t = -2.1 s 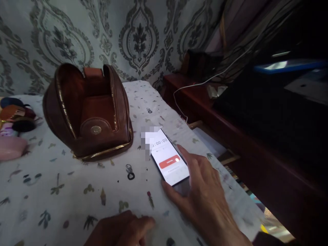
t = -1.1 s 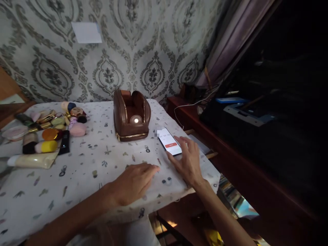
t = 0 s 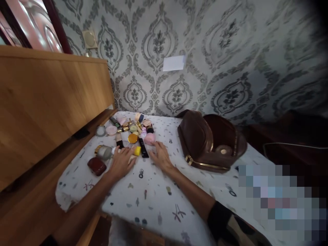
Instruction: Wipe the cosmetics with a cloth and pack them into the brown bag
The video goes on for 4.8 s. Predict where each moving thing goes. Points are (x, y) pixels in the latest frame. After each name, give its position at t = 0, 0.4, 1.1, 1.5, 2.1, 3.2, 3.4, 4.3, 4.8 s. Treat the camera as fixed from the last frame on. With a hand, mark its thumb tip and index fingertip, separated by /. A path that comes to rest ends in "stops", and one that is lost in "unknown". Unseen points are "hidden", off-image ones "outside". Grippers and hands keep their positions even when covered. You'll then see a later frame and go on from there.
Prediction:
red jar with gold lid: (133, 139) (133, 139) (133, 139) (133, 139) hidden (135, 119) (135, 118) (162, 136) (161, 137)
left hand: (134, 157)/(135, 148) (138, 149)/(139, 140) (133, 128)/(134, 122) (137, 122)/(135, 118) (150, 123)/(145, 122) (133, 121)/(131, 117) (133, 121)/(132, 116) (136, 128)/(138, 127) (136, 120)/(137, 116)
right hand: (149, 150)/(150, 143) (150, 150)/(151, 140) (153, 143)/(151, 136) (154, 143)/(152, 136) (154, 143)/(152, 136) (151, 145)/(148, 137) (150, 145)/(147, 137) (157, 131)/(156, 133) (159, 132)/(157, 132)

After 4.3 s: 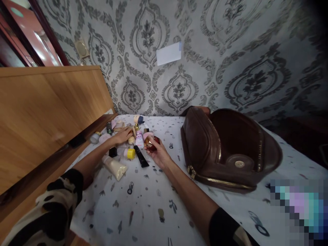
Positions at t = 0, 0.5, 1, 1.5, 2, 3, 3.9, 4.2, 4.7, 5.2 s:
red jar with gold lid: (152, 143) (151, 143) (152, 142) (157, 141) (150, 145) (142, 148) (141, 148) (141, 148) (142, 149) (146, 146)
dark red flat bottle: (81, 177) (81, 177) (81, 177) (81, 177) (81, 177) (81, 177) (81, 177) (81, 177) (85, 181) (112, 158)
frosted round bottle with gold cap: (90, 161) (90, 161) (90, 161) (90, 161) (90, 161) (90, 161) (93, 159) (96, 151) (108, 146) (108, 146)
round jar with navy lid: (139, 120) (139, 120) (126, 116) (124, 118) stops
left hand: (132, 133)/(134, 131) (133, 124)/(134, 119) (136, 124)/(135, 121) (147, 129)/(147, 130) (141, 136)/(144, 132) (120, 147)/(121, 148) (99, 161)/(95, 150) (102, 153)/(98, 143) (95, 165)/(92, 160) (117, 132)/(119, 133)
right hand: (149, 137)/(150, 137) (152, 137)/(152, 137) (152, 137)/(152, 136) (163, 136)/(153, 137) (146, 142)/(152, 137) (142, 143)/(145, 141) (142, 142)/(145, 141) (142, 142)/(145, 141) (142, 143)/(144, 141) (146, 140)/(148, 140)

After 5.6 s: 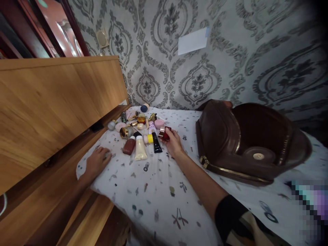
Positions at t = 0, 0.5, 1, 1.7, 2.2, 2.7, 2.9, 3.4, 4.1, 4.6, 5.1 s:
red jar with gold lid: (165, 133) (166, 133) (166, 133) (167, 132) (167, 132) (166, 132) (166, 132) (173, 131) (176, 144) (173, 152) (177, 151)
black cosmetic tube: (156, 143) (156, 143) (156, 143) (156, 143) (156, 143) (156, 143) (156, 143) (156, 143) (156, 143) (156, 143) (144, 134)
cream cosmetic tube: (140, 149) (140, 149) (140, 149) (140, 149) (140, 149) (140, 149) (140, 149) (140, 149) (132, 137) (130, 135) (128, 135)
frosted round bottle with gold cap: (127, 132) (127, 132) (127, 128) (156, 108) (160, 107) stops
small bottle with yellow cap: (149, 139) (149, 139) (149, 139) (149, 139) (149, 139) (149, 139) (149, 139) (143, 126) (146, 128) stops
left hand: (111, 151)/(111, 151) (130, 161)/(133, 152) (131, 131)/(128, 124) (158, 108)/(154, 106) (122, 118)/(120, 116) (118, 122)/(116, 117) (124, 118)/(124, 115) (144, 129)/(146, 126) (135, 143)/(135, 144) (141, 139)/(142, 136) (138, 138)/(139, 134)
right hand: (166, 127)/(167, 130) (166, 127)/(168, 130) (166, 127)/(168, 130) (168, 127)/(168, 128) (167, 127)/(167, 128) (166, 127)/(166, 128) (169, 127)/(168, 128) (179, 127)/(173, 128) (179, 139)/(174, 139) (173, 148)/(175, 143) (176, 147)/(179, 146)

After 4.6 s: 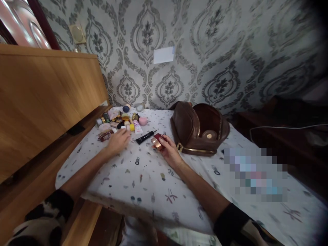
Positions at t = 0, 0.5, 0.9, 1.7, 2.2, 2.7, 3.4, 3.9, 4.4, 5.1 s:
red jar with gold lid: (159, 142) (162, 141) (160, 142) (161, 142) (154, 145) (163, 142) (162, 144) (165, 138) (161, 142) (161, 135)
white wiping cloth: hidden hidden (140, 146) (156, 130) (155, 132) (158, 134) (164, 138) (164, 144) (159, 136) (162, 140)
black cosmetic tube: (145, 137) (131, 132) (126, 133) stops
cream cosmetic tube: (121, 134) (117, 134) (114, 134) stops
left hand: (130, 137)/(130, 134) (126, 136)/(126, 133) (143, 133)/(143, 135) (154, 135)/(156, 135) (151, 134)/(150, 140) (156, 137)/(160, 134) (155, 141)/(160, 135) (158, 145)/(165, 141) (153, 138)/(157, 132) (154, 140)/(160, 134)
right hand: (159, 139)/(159, 136) (161, 138)/(163, 138) (155, 145)/(162, 136) (155, 146)/(160, 138) (151, 153)/(155, 140) (164, 137)/(161, 138) (165, 137)/(162, 139) (171, 132)/(161, 137) (163, 139)/(163, 138) (166, 137)/(164, 136)

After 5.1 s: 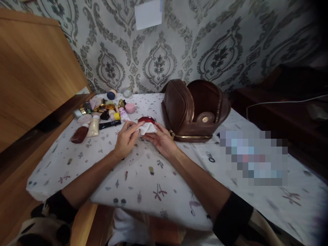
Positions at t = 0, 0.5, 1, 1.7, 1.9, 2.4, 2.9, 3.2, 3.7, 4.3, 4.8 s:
red jar with gold lid: (147, 123) (146, 131) (147, 126) (150, 130) (146, 127) (143, 131) (146, 131) (149, 130) (144, 137) (147, 136) (146, 134)
white wiping cloth: (147, 128) (145, 125) (149, 132) (145, 131) (146, 132) (136, 123) (142, 128) (145, 134) (140, 127) (141, 130) (142, 137)
left hand: (138, 130)/(145, 122) (137, 128)/(142, 121) (140, 132)/(146, 125) (138, 131)/(144, 126) (137, 131)/(145, 126) (131, 123)/(135, 119) (134, 128)/(141, 123) (138, 132)/(146, 130) (135, 127)/(140, 123) (136, 129)/(140, 126) (137, 135)/(141, 134)
right hand: (152, 125)/(151, 123) (146, 130)/(147, 127) (150, 127)/(152, 124) (142, 134)/(145, 126) (145, 133)/(145, 126) (143, 133)/(144, 127) (141, 133)/(143, 127) (141, 139)/(147, 122) (137, 143)/(142, 133) stops

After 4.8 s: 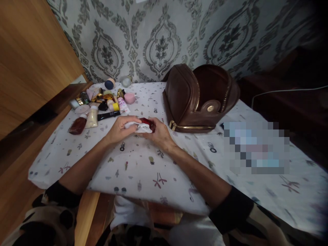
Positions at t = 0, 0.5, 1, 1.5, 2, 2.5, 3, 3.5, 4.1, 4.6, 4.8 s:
red jar with gold lid: (147, 124) (146, 128) (146, 129) (146, 129) (146, 130) (147, 124) (144, 129) (141, 128) (141, 127) (143, 130) (137, 127)
white wiping cloth: (142, 128) (142, 121) (142, 123) (144, 123) (142, 124) (141, 129) (142, 123) (136, 120) (137, 132) (141, 124) (137, 135)
left hand: (137, 125)/(142, 125) (136, 120)/(140, 118) (137, 121)/(140, 120) (138, 122)/(143, 120) (137, 121)/(142, 119) (138, 126)/(141, 125) (137, 121)/(141, 120) (133, 118)/(134, 116) (133, 130)/(136, 128) (135, 123)/(139, 121) (132, 133)/(136, 130)
right hand: (138, 133)/(144, 122) (136, 133)/(141, 123) (138, 132)/(144, 124) (138, 132)/(146, 113) (139, 132)/(143, 126) (140, 132)/(145, 119) (137, 134)/(140, 122) (138, 134)/(142, 127) (137, 135)/(141, 127) (135, 135)/(141, 118) (135, 137)/(139, 123)

